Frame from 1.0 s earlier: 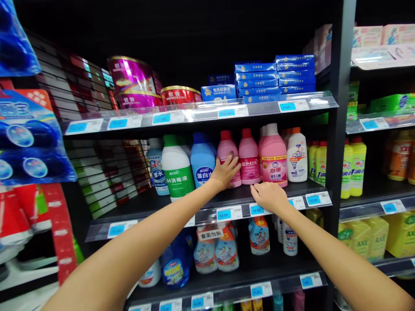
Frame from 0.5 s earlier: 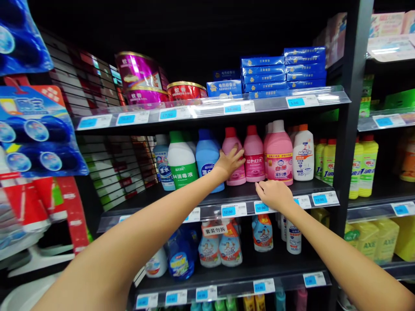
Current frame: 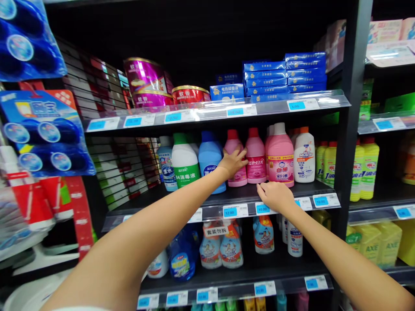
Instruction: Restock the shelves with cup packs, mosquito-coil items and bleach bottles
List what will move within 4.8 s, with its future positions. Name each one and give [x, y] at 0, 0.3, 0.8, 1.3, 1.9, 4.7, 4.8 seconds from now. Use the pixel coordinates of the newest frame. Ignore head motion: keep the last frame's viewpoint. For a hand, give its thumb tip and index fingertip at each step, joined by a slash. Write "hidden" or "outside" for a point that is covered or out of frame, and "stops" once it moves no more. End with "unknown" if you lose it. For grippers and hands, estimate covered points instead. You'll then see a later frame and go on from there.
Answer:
left hand: [234, 177]/[248, 161] [234, 176]/[248, 162] [236, 180]/[248, 163] [236, 181]/[248, 162] [263, 191]/[263, 177] outside outside
right hand: [259, 186]/[263, 191] [259, 186]/[263, 192] [259, 186]/[263, 192] [259, 186]/[263, 192] [268, 187]/[269, 193] outside/[396, 234] [390, 260]/[348, 215]

